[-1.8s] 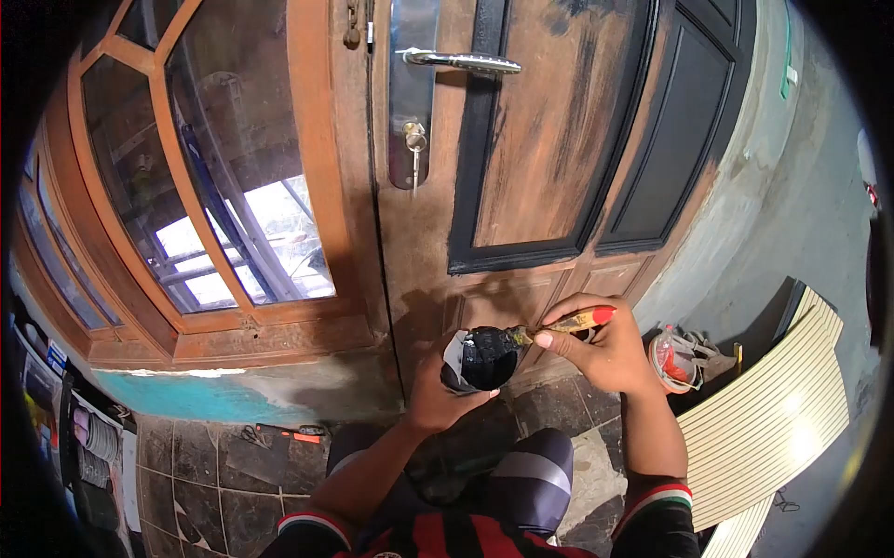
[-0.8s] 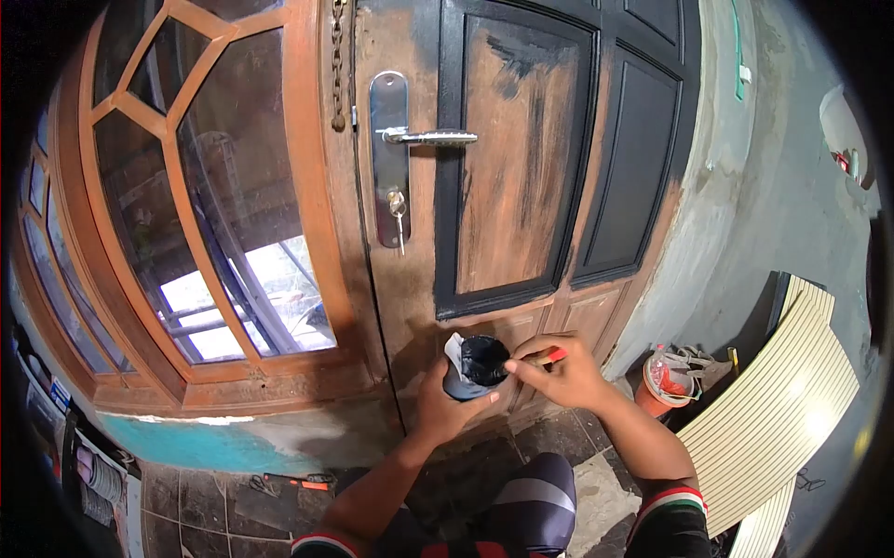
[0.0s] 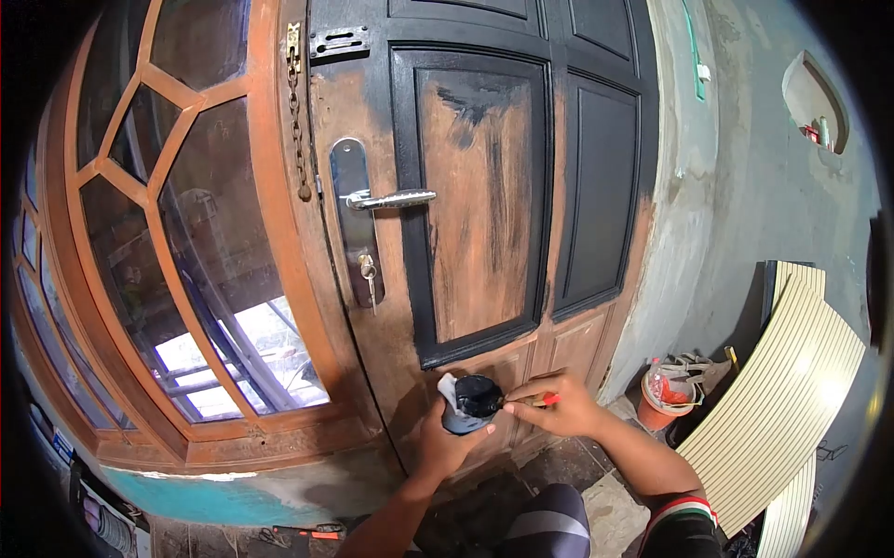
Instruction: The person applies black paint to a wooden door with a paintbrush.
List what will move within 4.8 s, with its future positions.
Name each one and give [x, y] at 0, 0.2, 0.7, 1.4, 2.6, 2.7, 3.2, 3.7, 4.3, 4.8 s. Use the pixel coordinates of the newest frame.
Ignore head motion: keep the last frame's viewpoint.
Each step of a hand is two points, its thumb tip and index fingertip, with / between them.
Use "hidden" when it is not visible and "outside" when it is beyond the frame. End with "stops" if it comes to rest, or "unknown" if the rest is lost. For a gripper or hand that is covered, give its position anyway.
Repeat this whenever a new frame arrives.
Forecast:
small cup of black paint: [471, 402] [480, 373] [478, 397] [445, 450] [438, 354] [426, 329] [421, 341] [429, 340] [422, 344] [421, 344]
paintbrush with red-tipped handle: [518, 402] [552, 346] [543, 320] [551, 243] [550, 248] [553, 178] [541, 309] [551, 246] [551, 125] [555, 100]
left hand: [494, 426]/[465, 394] [503, 394]/[475, 363] [497, 418]/[477, 390] [469, 468]/[448, 441] [453, 385]/[427, 343] [444, 364]/[421, 310] [433, 373]/[421, 321] [439, 368]/[421, 317] [432, 370]/[417, 320] [431, 369]/[414, 317]
right hand: [512, 403]/[513, 396] [537, 343]/[536, 342] [535, 323]/[537, 316] [544, 246]/[547, 240] [546, 256]/[542, 256] [547, 177]/[543, 177] [542, 314]/[538, 312] [543, 248]/[541, 243] [542, 122]/[544, 115] [547, 101]/[545, 106]

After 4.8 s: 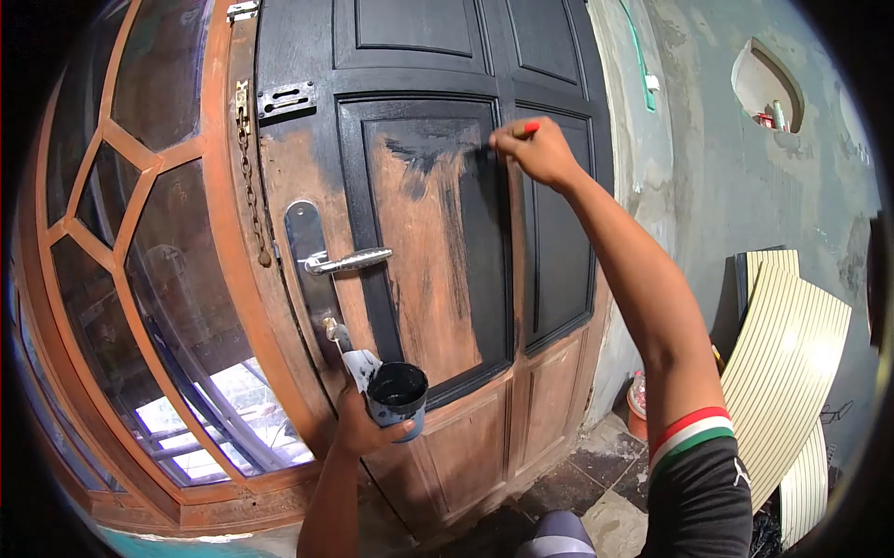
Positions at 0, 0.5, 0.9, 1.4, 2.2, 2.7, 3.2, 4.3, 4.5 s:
paintbrush with red-tipped handle: [504, 138] [509, 143] [506, 285] [484, 121] [466, 123] [448, 223] [423, 203] [437, 220] [453, 115]
right hand: [496, 140]/[495, 145] [500, 148]/[500, 143] [498, 290]/[501, 293] [477, 118]/[479, 118] [458, 122]/[462, 118] [443, 228]/[446, 229] [413, 202]/[417, 197] [436, 231]/[436, 233] [443, 112]/[449, 118]

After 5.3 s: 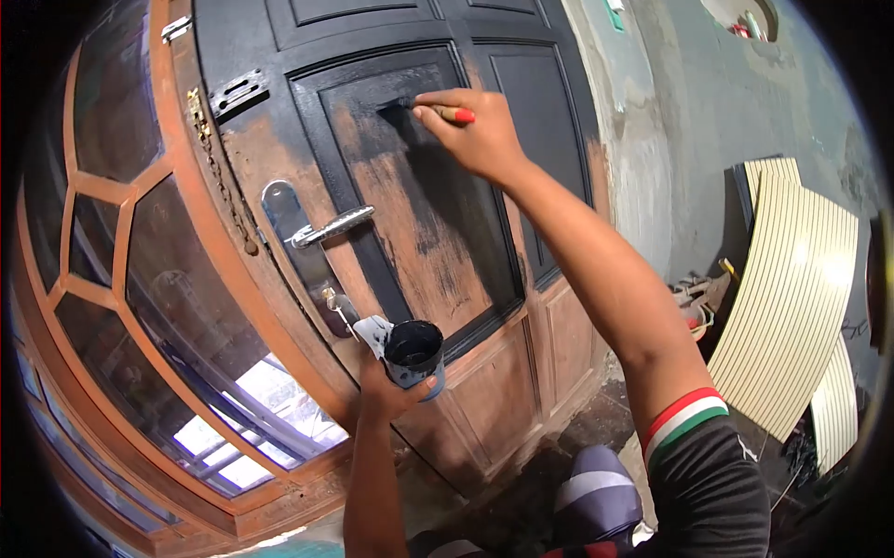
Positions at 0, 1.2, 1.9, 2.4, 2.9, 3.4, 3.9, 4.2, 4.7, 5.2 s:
paintbrush with red-tipped handle: [429, 109] [494, 298] [514, 309] [525, 292] [403, 111] [371, 148] [359, 79] [355, 98] [355, 173] [340, 96]
right hand: [418, 111]/[420, 104] [498, 306]/[501, 311] [511, 313]/[509, 316] [514, 291]/[512, 284] [395, 112]/[396, 112] [374, 153]/[360, 144] [345, 78]/[356, 80] [331, 109]/[346, 104] [345, 174]/[351, 166] [320, 99]/[329, 93]

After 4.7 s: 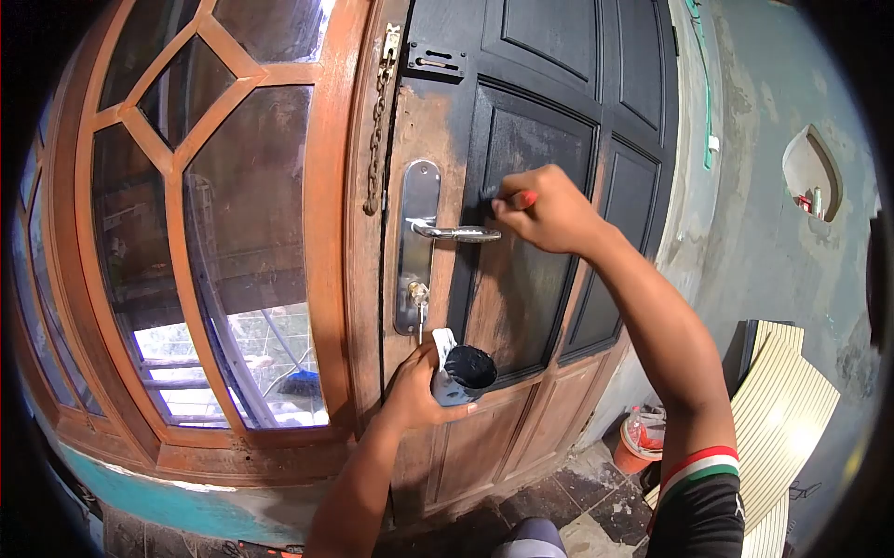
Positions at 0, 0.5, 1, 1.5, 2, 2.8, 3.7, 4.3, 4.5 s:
small cup of black paint: [464, 375] [464, 375] [462, 375] [464, 374] [463, 375] [461, 377] [462, 377] [459, 388] [452, 416]
paintbrush with red-tipped handle: [510, 199] [543, 132] [553, 186] [523, 332] [565, 225] [523, 371] [548, 194] [528, 219] [499, 303]
left hand: [473, 406]/[458, 352] [471, 404]/[457, 352] [473, 406]/[457, 354] [472, 406]/[457, 354] [472, 402]/[459, 355] [469, 406]/[462, 362] [469, 408]/[457, 351] [465, 411]/[454, 363] [462, 442]/[445, 398]
right hand: [501, 195]/[508, 191] [527, 124]/[532, 124] [547, 192]/[540, 196] [524, 342]/[510, 328] [560, 234]/[555, 206] [526, 381]/[518, 353] [547, 188]/[544, 189] [524, 218]/[515, 217] [491, 296]/[491, 289]

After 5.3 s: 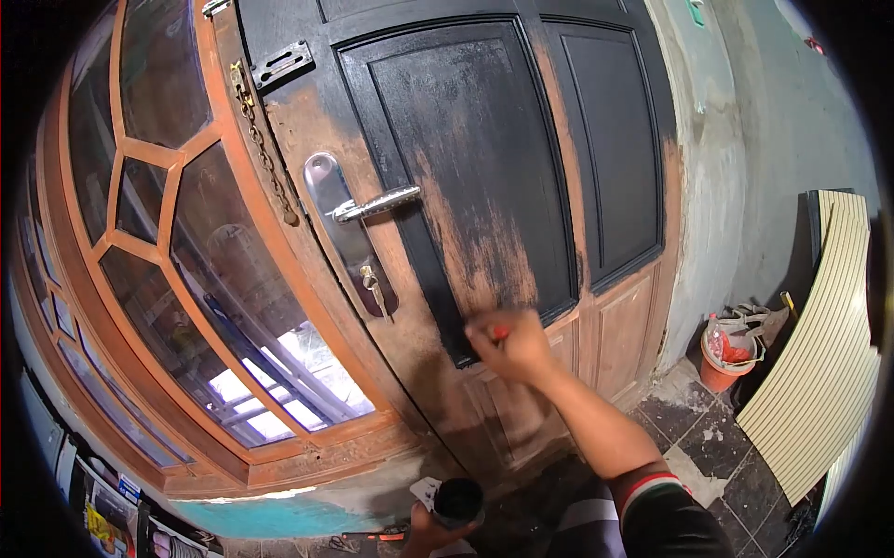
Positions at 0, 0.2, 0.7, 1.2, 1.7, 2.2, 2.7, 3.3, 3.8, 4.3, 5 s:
small cup of black paint: [455, 504] [461, 507] [474, 513] [463, 507] [473, 477] [481, 479] [481, 481] [475, 466] [507, 421] [515, 427] [511, 401]
paintbrush with red-tipped handle: [485, 332] [454, 260] [587, 318] [550, 355] [541, 360] [536, 363] [499, 379] [529, 371] [565, 383] [530, 407] [541, 401]
left hand: [477, 527]/[457, 491] [485, 529]/[463, 493] [494, 536]/[483, 499] [483, 531]/[469, 496] [488, 499]/[478, 466] [499, 498]/[484, 468] [501, 501]/[485, 472] [496, 485]/[474, 454] [527, 443]/[505, 408] [533, 445]/[511, 403] [530, 425]/[505, 385]
right hand: [472, 330]/[471, 325] [442, 265]/[442, 256] [578, 306]/[579, 320] [538, 348]/[540, 351] [532, 353]/[536, 359] [532, 359]/[534, 356] [500, 376]/[504, 373] [525, 376]/[532, 372] [557, 391]/[566, 380] [517, 420]/[523, 408] [537, 412]/[528, 401]

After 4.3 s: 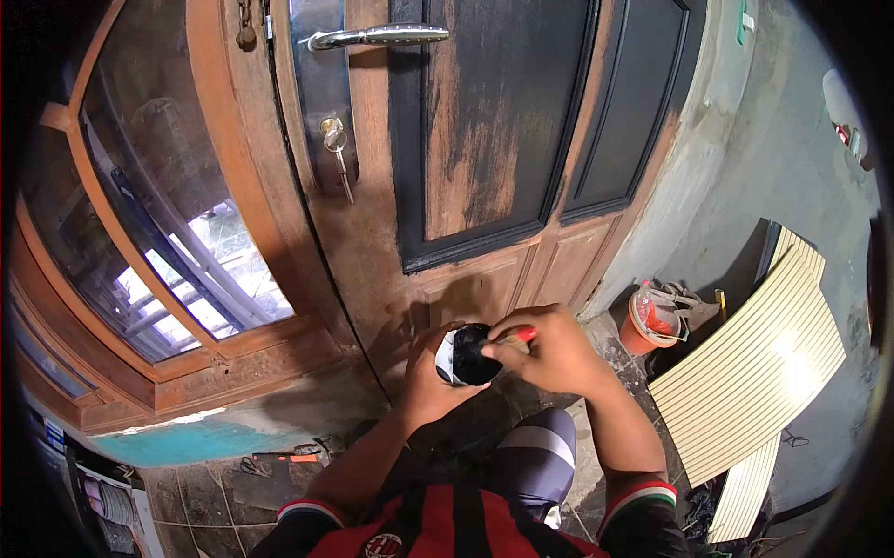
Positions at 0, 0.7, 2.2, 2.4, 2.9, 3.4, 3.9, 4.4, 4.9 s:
small cup of black paint: [469, 356] [471, 325] [422, 376] [433, 382] [412, 397] [406, 398] [414, 396] [419, 406] [414, 397]
paintbrush with red-tipped handle: [506, 339] [531, 336] [554, 203] [598, 74] [592, 81] outside outside [572, 168] outside
left hand: [487, 379]/[467, 327] [489, 357]/[465, 305] [446, 403]/[425, 368] [456, 410]/[435, 373] [436, 418]/[415, 380] [430, 421]/[407, 385] [437, 418]/[414, 381] stops
right hand: [490, 353]/[496, 338] [524, 348]/[517, 334] [549, 217]/[545, 212] [589, 77]/[590, 68] [585, 94]/[579, 83] outside outside [583, 181]/[566, 163] outside

